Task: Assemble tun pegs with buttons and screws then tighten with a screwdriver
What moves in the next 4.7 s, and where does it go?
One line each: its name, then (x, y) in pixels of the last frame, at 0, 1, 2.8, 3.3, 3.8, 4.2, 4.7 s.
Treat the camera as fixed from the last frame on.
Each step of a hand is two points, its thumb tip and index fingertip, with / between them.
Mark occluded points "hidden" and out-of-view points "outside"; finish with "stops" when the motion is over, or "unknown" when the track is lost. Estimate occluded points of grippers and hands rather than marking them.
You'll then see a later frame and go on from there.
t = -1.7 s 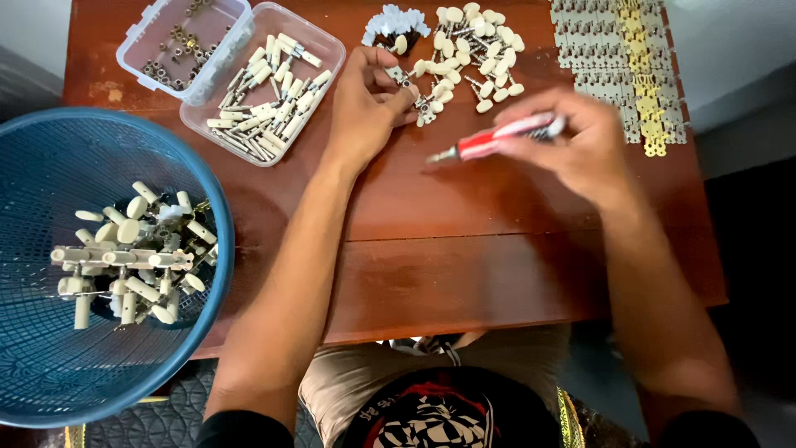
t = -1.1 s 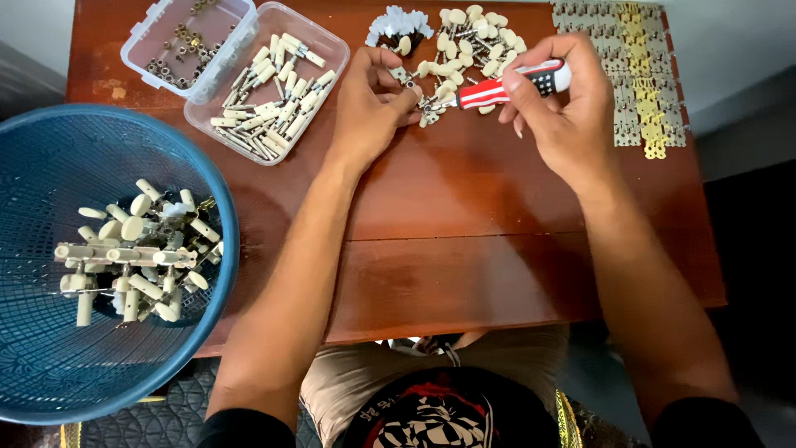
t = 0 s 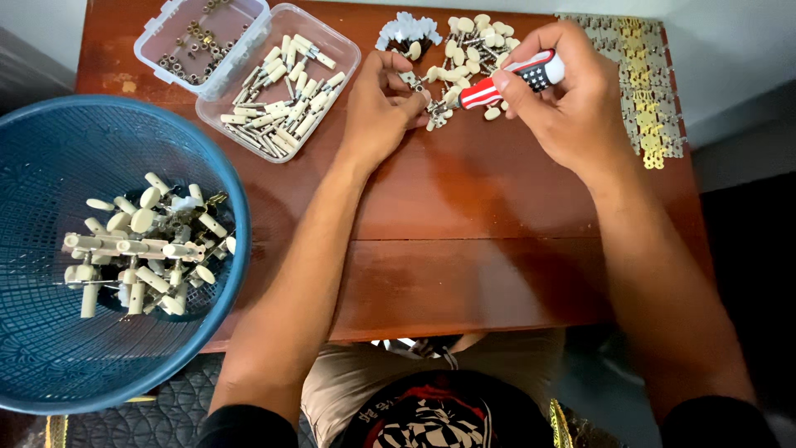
stars-and-stripes screwdriver: (500, 85) (473, 75) (459, 68) (458, 71) (458, 74) (455, 81) (459, 59)
right hand: (499, 74)/(518, 64) (479, 90)/(466, 71) (463, 65)/(464, 28) unknown

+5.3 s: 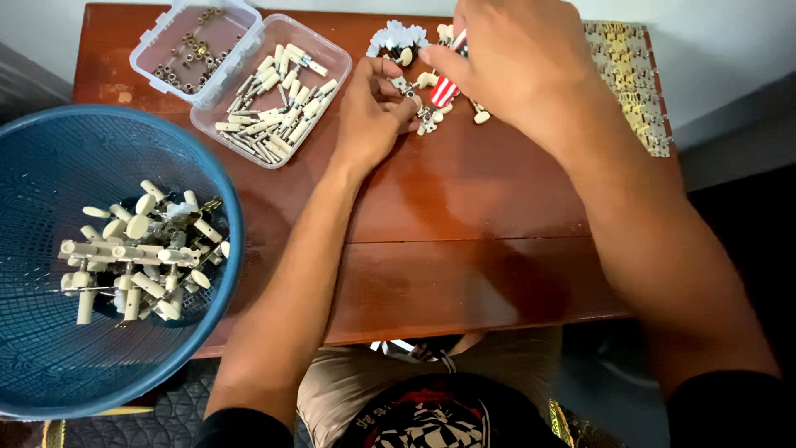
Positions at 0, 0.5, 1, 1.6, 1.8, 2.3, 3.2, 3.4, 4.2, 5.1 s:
stars-and-stripes screwdriver: (448, 82) (448, 85) (448, 81) (447, 87) (447, 85) (449, 89) (448, 79) (446, 86) (445, 83) (505, 72)
left hand: (414, 97)/(399, 77) (416, 97)/(400, 78) (415, 96)/(400, 78) (417, 97)/(399, 78) (416, 97)/(400, 79) (416, 97)/(400, 79) (416, 96)/(399, 78) (414, 97)/(399, 79) (415, 95)/(399, 78) (415, 98)/(391, 60)
right hand: (428, 60)/(471, 41) (436, 70)/(463, 32) (449, 64)/(450, 31) (438, 69)/(451, 16) (442, 60)/(450, 20) (437, 66)/(455, 28) (451, 70)/(447, 32) (426, 61)/(451, 27) (439, 72)/(447, 29) (504, 71)/(500, 58)

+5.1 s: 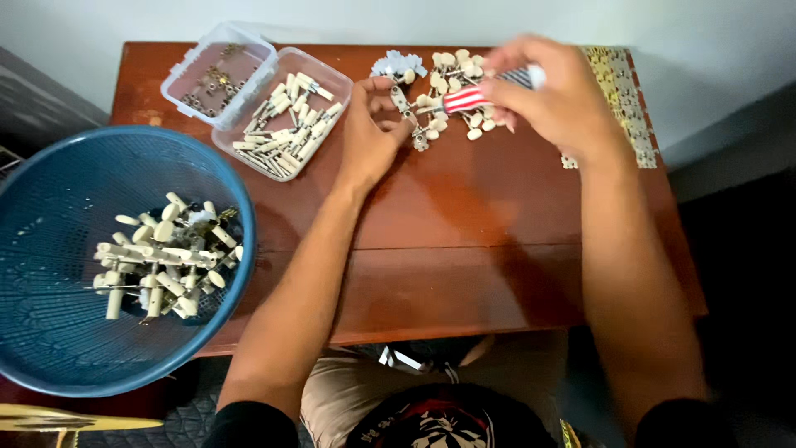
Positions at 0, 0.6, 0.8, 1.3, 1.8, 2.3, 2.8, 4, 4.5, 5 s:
stars-and-stripes screwdriver: (479, 95) (493, 155) (488, 160) (468, 172) (489, 174) (506, 168) (506, 168) (497, 172) (480, 177) (468, 173)
assembled three-peg guitar tuner: (410, 117) (385, 114) (391, 93) (97, 157) (123, 195) (143, 224) stops
silver tuner base plate: hidden (573, 138) (573, 138) (573, 138) (573, 138) (575, 142) (563, 134) (440, 139) (419, 132) (419, 132)
left hand: (410, 120)/(388, 88) (384, 99)/(365, 74) (401, 87)/(371, 52) (132, 181)/(93, 146) (185, 189)/(154, 157) (446, 180)/(444, 163) (472, 181)/(473, 176) (456, 155)/(440, 123) (428, 142)/(416, 115) (425, 144)/(421, 112)
right hand: (484, 94)/(480, 83) (484, 171)/(482, 145) (471, 180)/(471, 152) (465, 186)/(460, 159) (469, 177)/(462, 169) (575, 143)/(578, 140) (562, 154)/(564, 151) (476, 185)/(483, 155) (471, 200)/(473, 175) (434, 143)/(437, 131)

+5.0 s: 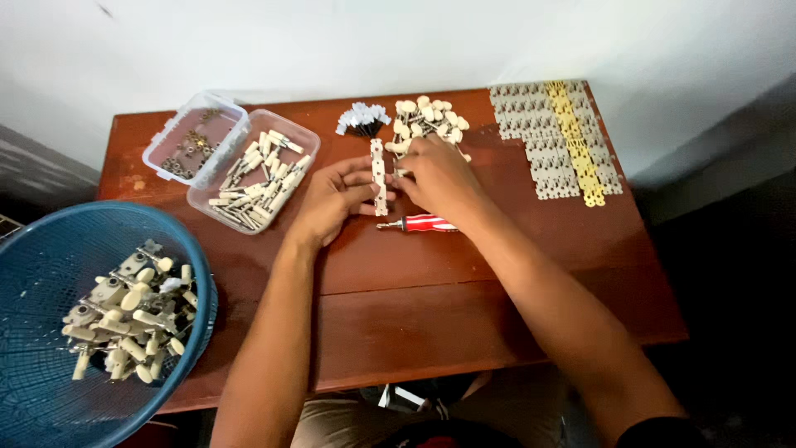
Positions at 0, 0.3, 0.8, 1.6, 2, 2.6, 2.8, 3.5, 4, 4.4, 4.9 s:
silver tuner base plate: (378, 177) (377, 180) (377, 188) (378, 197) (379, 200) (380, 204) (377, 204) (373, 182) (374, 184) (370, 182) (370, 175)
cream tuning button with worm shaft: (400, 172) (398, 175) (400, 178) (395, 176) (396, 175) (383, 172) (382, 171) (392, 169) (389, 177) stops
left hand: (383, 188)/(380, 158) (376, 177)/(376, 157) (382, 179)/(382, 170) (384, 185)/(384, 179) (381, 185)/(386, 177) (382, 183)/(388, 172) (379, 180)/(385, 170) (381, 178)/(380, 167) (382, 183)/(383, 171) (381, 180)/(381, 169) (377, 166)/(378, 171)
right hand: (398, 183)/(401, 172) (399, 188)/(406, 183) (401, 190)/(408, 181) (400, 182)/(392, 172) (393, 183)/(387, 171) (379, 170)/(386, 169) (378, 173)/(381, 167) (395, 171)/(383, 160) (391, 179)/(379, 167) (388, 180)/(376, 168) (387, 182)/(388, 165)

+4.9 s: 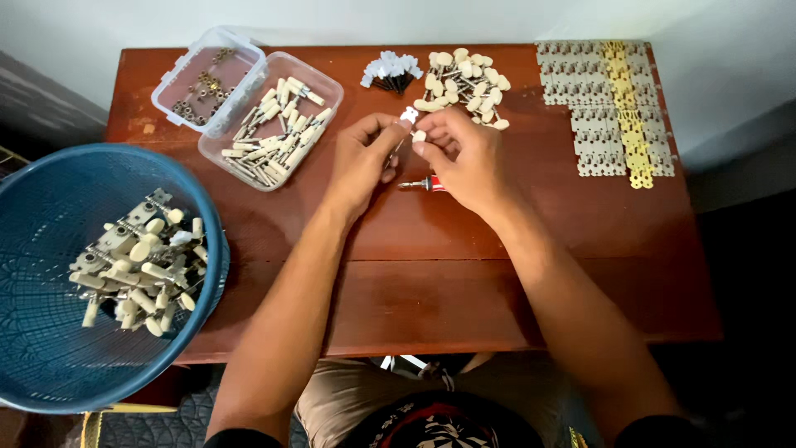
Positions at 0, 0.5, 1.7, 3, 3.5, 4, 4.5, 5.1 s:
silver tuner base plate: (399, 136) (393, 149) (381, 113) (399, 154) (402, 155) (402, 158) (405, 166) (392, 160)
cream tuning button with worm shaft: (415, 134) (411, 135) (398, 110) (424, 142) (426, 143) (428, 146) (431, 153) (417, 144)
left hand: (409, 125)/(409, 131) (399, 125)/(406, 135) (358, 132)/(368, 132) (413, 141)/(413, 118) (415, 143)/(415, 126) (416, 146)/(418, 127) (419, 153)/(425, 133) (404, 144)/(409, 130)
right hand: (418, 145)/(421, 126) (419, 146)/(417, 127) (296, 136)/(297, 138) (428, 136)/(422, 125) (426, 141)/(423, 127) (428, 149)/(424, 133) (425, 156)/(425, 104) (433, 165)/(428, 118)

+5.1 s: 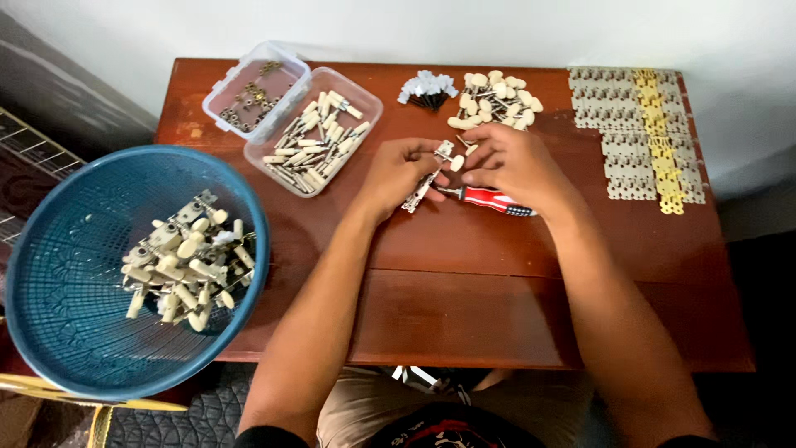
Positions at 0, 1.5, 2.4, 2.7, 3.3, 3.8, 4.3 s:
silver tuner base plate: (428, 175) (415, 190) (426, 180) stops
small brass gear: hidden (267, 90) (436, 148) (438, 146) stops
left hand: (441, 161)/(445, 148) (420, 158)/(439, 156) (441, 161)/(445, 147) stops
right hand: (468, 182)/(465, 137) (267, 86)/(270, 98) (448, 153)/(442, 147) (448, 153)/(443, 147) (447, 149)/(445, 138) stops

